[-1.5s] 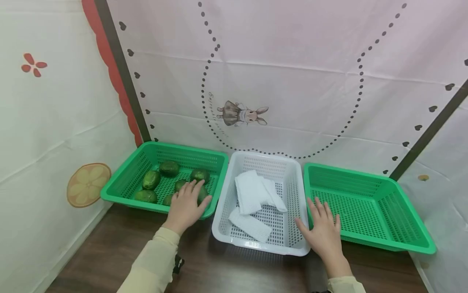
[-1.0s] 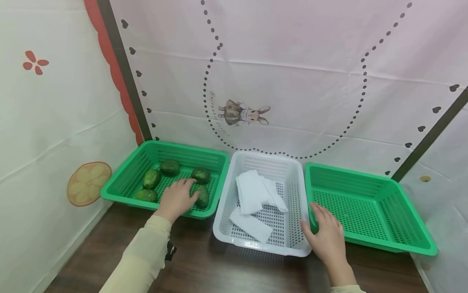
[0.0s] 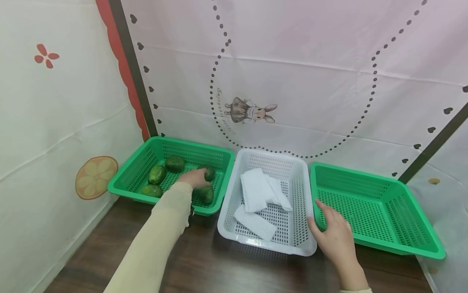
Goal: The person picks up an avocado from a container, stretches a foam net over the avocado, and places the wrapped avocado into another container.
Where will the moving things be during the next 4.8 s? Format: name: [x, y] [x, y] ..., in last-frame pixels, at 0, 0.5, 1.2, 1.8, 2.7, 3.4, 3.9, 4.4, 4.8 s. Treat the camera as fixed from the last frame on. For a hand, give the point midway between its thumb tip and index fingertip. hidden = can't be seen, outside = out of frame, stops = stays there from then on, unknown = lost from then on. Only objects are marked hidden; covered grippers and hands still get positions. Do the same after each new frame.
green avocado: [206, 194] [206, 194] [210, 194] [210, 187] [208, 178] [209, 177] [209, 178] [209, 186] [209, 197]
left hand: [202, 179] [205, 187] [206, 190] [205, 186] [204, 177] [205, 174] [205, 175] [205, 182] [206, 192]
right hand: [301, 207] [300, 209] [300, 216] [302, 221] [303, 221] [304, 223] [306, 225] [308, 228] [308, 229]

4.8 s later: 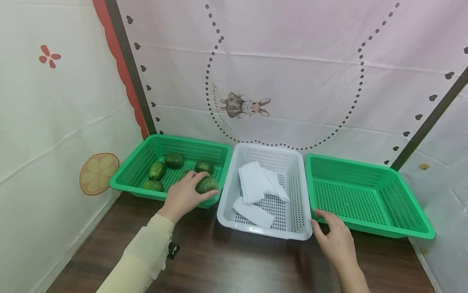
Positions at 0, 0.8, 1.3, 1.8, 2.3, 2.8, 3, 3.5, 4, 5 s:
green avocado: [207, 186] [216, 209] [226, 219] [232, 228] [232, 249] [233, 254] [235, 253] [238, 252] [237, 250] [234, 250]
left hand: [204, 183] [213, 207] [223, 219] [228, 229] [228, 246] [230, 250] [230, 248] [230, 246] [229, 245] [208, 234]

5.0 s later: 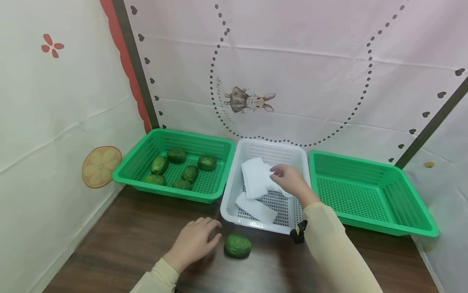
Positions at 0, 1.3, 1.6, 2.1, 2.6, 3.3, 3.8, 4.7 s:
white foam net sleeve: [258, 175] [256, 174] [256, 172] [264, 166] [276, 184] [267, 216] [260, 237] [250, 244]
left hand: [212, 229] [208, 236] [211, 234] [215, 231] [219, 230] [227, 231] [230, 231] [238, 240]
right hand: [261, 173] [249, 183] [250, 177] [262, 171] [275, 190] [271, 218] [260, 233] [256, 238]

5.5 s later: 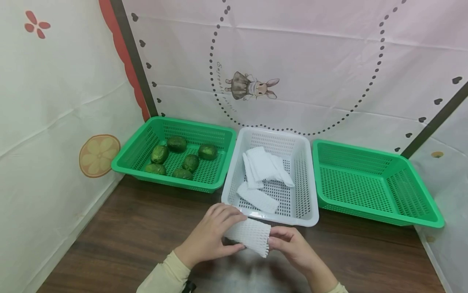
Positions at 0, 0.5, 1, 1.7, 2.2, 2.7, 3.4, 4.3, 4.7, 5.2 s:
white foam net sleeve: [247, 234] [250, 237] [249, 238] [248, 240] [246, 241] [247, 242] [246, 244] [242, 247] [241, 247] [236, 245]
left hand: [236, 231] [236, 233] [237, 235] [236, 239] [233, 245] [232, 242] [227, 241] [224, 245] [221, 243] [228, 241]
right hand: [256, 236] [258, 233] [245, 234] [241, 234] [237, 236] [236, 238] [236, 242] [230, 247] [232, 245] [228, 243]

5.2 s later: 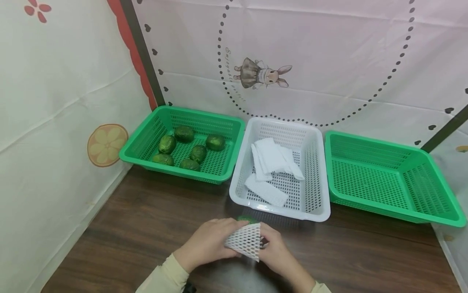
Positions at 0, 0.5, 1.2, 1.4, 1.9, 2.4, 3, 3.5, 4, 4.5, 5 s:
green avocado: [246, 221] [246, 221] [247, 229] [258, 227] [267, 230] [271, 237] [263, 231] [260, 231] [259, 230] [255, 233] [257, 236]
white foam net sleeve: [244, 240] [226, 231] [219, 227] [221, 229] [234, 231] [240, 232] [241, 232] [242, 231] [243, 230] [247, 232] [251, 234]
left hand: [236, 236] [218, 230] [211, 226] [214, 228] [230, 231] [236, 229] [241, 232] [245, 231] [248, 230] [257, 233] [260, 230]
right hand: [235, 238] [245, 230] [237, 228] [249, 228] [259, 230] [261, 238] [256, 231] [254, 230] [269, 231] [260, 233] [260, 235]

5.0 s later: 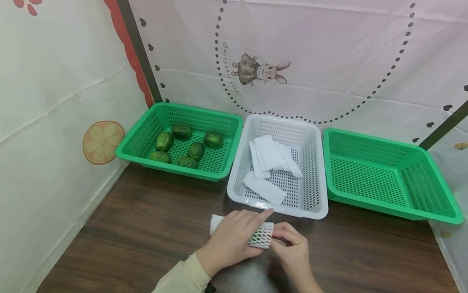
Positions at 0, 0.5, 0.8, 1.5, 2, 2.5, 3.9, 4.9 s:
green avocado: [255, 235] [259, 236] [271, 240] [272, 230] [285, 232] [333, 174] [342, 181] [348, 182]
white foam net sleeve: [249, 233] [254, 233] [269, 237] [274, 229] [286, 230] [332, 172] [341, 179] [349, 181]
left hand: [258, 228] [264, 227] [275, 239] [267, 231] [275, 230] [257, 204] [196, 180] [182, 149]
right hand: [258, 233] [272, 226] [263, 229] [283, 224] [281, 227] [326, 177] [329, 174] [341, 162]

